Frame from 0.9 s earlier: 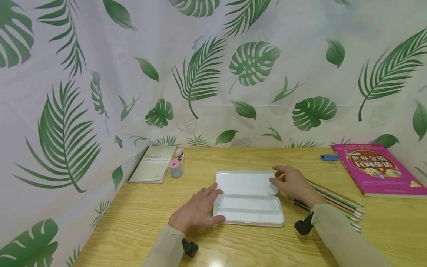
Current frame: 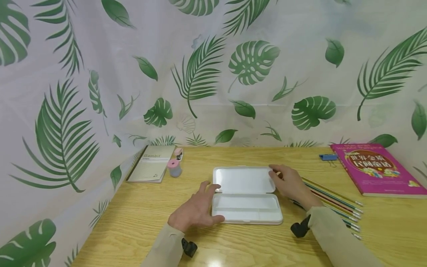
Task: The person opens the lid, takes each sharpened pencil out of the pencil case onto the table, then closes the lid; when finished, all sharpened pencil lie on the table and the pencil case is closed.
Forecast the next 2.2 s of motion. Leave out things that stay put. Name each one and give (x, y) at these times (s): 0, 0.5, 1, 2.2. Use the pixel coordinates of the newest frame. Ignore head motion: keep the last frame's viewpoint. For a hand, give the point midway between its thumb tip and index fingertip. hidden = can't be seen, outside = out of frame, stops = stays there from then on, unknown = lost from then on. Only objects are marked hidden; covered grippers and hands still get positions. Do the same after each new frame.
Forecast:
white plastic pencil case: (246, 195) (247, 194) (248, 201) (250, 208)
right hand: (271, 165) (275, 161) (279, 175) (278, 200)

